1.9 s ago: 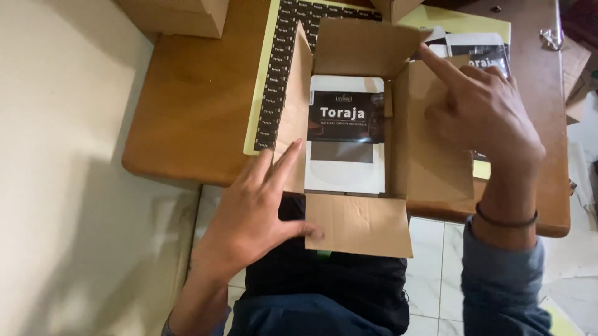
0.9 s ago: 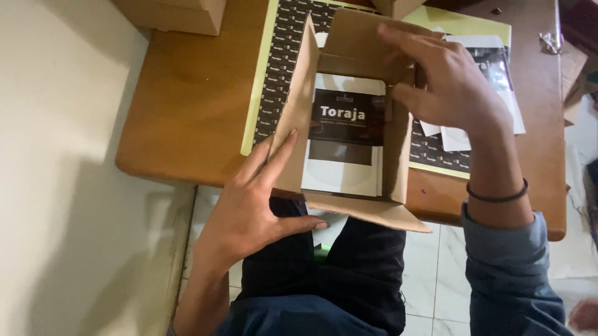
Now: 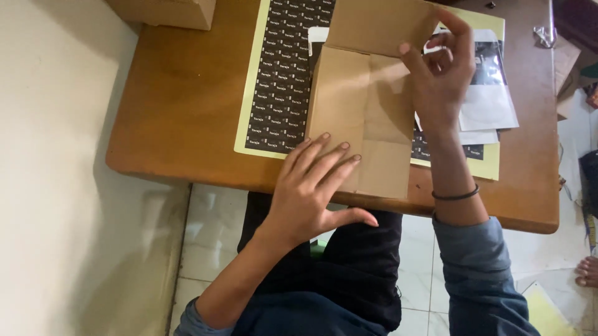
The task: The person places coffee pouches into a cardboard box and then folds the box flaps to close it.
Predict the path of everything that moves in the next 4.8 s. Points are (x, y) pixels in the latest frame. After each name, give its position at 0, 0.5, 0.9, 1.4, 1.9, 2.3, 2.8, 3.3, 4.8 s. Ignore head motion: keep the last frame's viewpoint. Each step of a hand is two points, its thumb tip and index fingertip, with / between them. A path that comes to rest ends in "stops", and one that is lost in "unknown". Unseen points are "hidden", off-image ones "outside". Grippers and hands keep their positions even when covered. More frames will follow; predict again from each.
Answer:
brown cardboard box: (363, 121) (361, 122) (366, 124) (369, 130) (369, 128) (370, 126) (304, 96) (194, 88) (124, 73)
black and white Toraja coffee pouch stack: (320, 56) (320, 56) (320, 56) (320, 56) (320, 56) (320, 56) (320, 56) (320, 56) (348, 84)
left hand: (376, 220)/(355, 158) (396, 2)/outside (410, 45)/(394, 0) (365, 88)/(368, 74) (373, 92)/(373, 61) (371, 85)/(354, 47) (198, 138)/(176, 116) (173, 167)/(112, 164) (348, 135)/(313, 116)
right hand: (405, 45)/(432, 18) (358, 87)/(379, 73) (399, 57)/(396, 22) (373, 87)/(367, 64) (404, 147)/(398, 123) (422, 201)/(434, 191) (336, 153)/(371, 119) (200, 87)/(219, 63) (345, 147)/(364, 126)

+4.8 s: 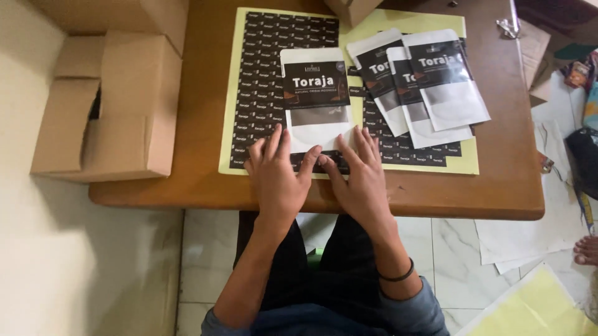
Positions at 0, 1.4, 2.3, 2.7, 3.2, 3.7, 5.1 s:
brown cardboard box: (353, 10) (353, 10) outside (231, 85) (204, 114) (204, 120) (221, 111)
black and white Toraja coffee pouch stack: (317, 100) (325, 115) (336, 134) (330, 146) (323, 160) (323, 160) (340, 146)
left hand: (321, 148)/(289, 133) (316, 158)/(315, 156) (325, 161)/(302, 130) (317, 186)/(301, 164) (251, 125)/(225, 108) (220, 199)/(185, 162) (345, 192)/(331, 160)
right hand: (322, 159)/(338, 137) (330, 150)/(335, 138) outside (320, 121)/(306, 105) (259, 109)/(249, 111) (253, 110)/(222, 61) (354, 177)/(377, 154)

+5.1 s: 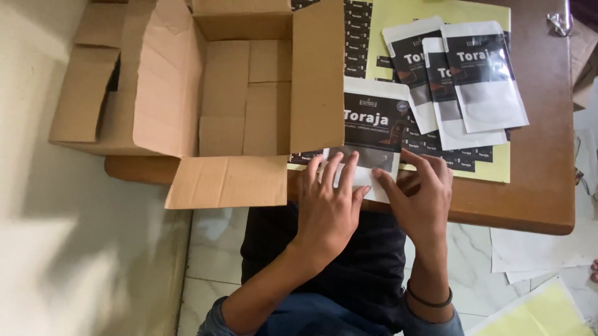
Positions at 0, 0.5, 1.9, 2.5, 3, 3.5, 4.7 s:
black and white Toraja coffee pouch stack: (364, 138) (405, 116) (403, 100) (400, 120) (388, 131) (384, 141) (392, 154)
left hand: (366, 187)/(355, 153) (389, 162)/(371, 136) (373, 145)/(356, 154) (368, 147)/(360, 162) (363, 141)/(358, 124) (373, 148)/(361, 142) (351, 139)/(351, 107)
right hand: (376, 172)/(404, 150) (404, 165)/(423, 138) (385, 154)/(402, 135) (400, 153)/(408, 141) (407, 153)/(411, 145) (407, 157)/(408, 148) (400, 155)/(410, 145)

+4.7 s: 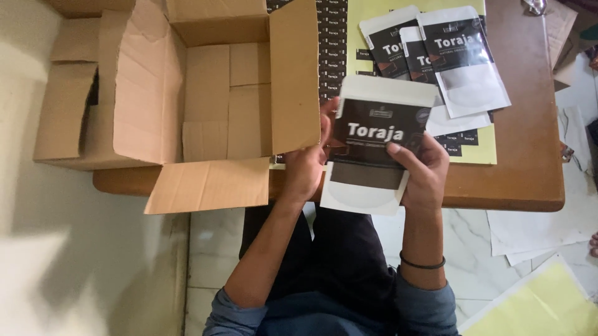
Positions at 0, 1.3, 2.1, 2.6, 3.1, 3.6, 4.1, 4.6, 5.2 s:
black and white Toraja coffee pouch stack: (376, 147) (359, 168) (355, 170) stops
left hand: (334, 135)/(331, 104) (352, 138)/(321, 103) (362, 128)/(345, 110) (347, 124)/(331, 106) (339, 120)/(335, 122) (338, 127)/(336, 144) (347, 127)/(347, 138) (355, 129)/(352, 135) (361, 131)/(356, 133)
right hand: (382, 146)/(391, 136) (372, 121)/(385, 113) (364, 132)/(380, 105) (383, 126)/(392, 113) (397, 126)/(386, 139) (412, 134)/(389, 163) (393, 126)/(377, 151) (377, 125)/(374, 148) (375, 123)/(376, 140)

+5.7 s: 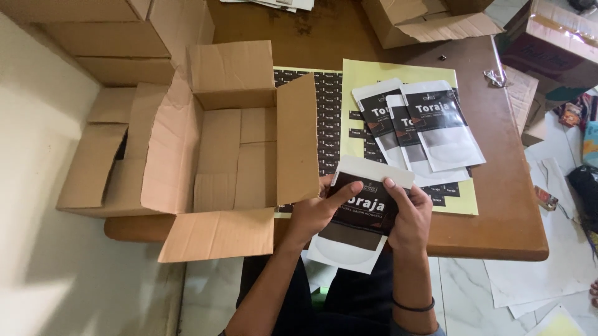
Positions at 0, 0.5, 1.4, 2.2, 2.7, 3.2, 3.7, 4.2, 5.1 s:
black and white Toraja coffee pouch stack: (359, 215) (356, 216) (363, 206) (358, 188) (361, 173) (374, 158) (376, 148) (371, 139) (372, 144)
left hand: (362, 186)/(357, 193) (355, 188)/(338, 177) (350, 192)/(337, 179) (347, 187)/(335, 177) (353, 186)/(338, 175) (361, 191)/(353, 178) (365, 204)/(353, 177) (352, 192)/(336, 172) (356, 202)/(343, 177)
right hand: (381, 174)/(381, 183) (363, 177)/(371, 184) (374, 184)/(375, 192) (368, 189)/(373, 190) (360, 198)/(369, 200) (366, 192)/(373, 195) (360, 194)/(367, 202) (360, 195)/(368, 197) (366, 187)/(370, 195)

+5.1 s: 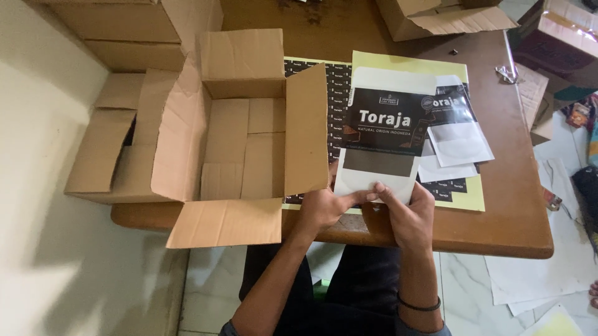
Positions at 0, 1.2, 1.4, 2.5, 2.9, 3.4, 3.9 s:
black and white Toraja coffee pouch stack: (383, 136) (384, 138) (371, 141) (372, 158) (373, 156) (378, 166) (374, 171)
left hand: (364, 194)/(352, 169) (352, 175)/(352, 179) (366, 189)/(343, 195) (368, 192)/(341, 161) (344, 168)/(347, 163) (342, 164)/(340, 162) (339, 152)/(328, 149)
right hand: (375, 180)/(379, 188) (396, 180)/(385, 188) (404, 178)/(385, 187) (386, 175)/(381, 178) (398, 171)/(389, 178) (413, 165)/(400, 175) (416, 162)/(396, 164)

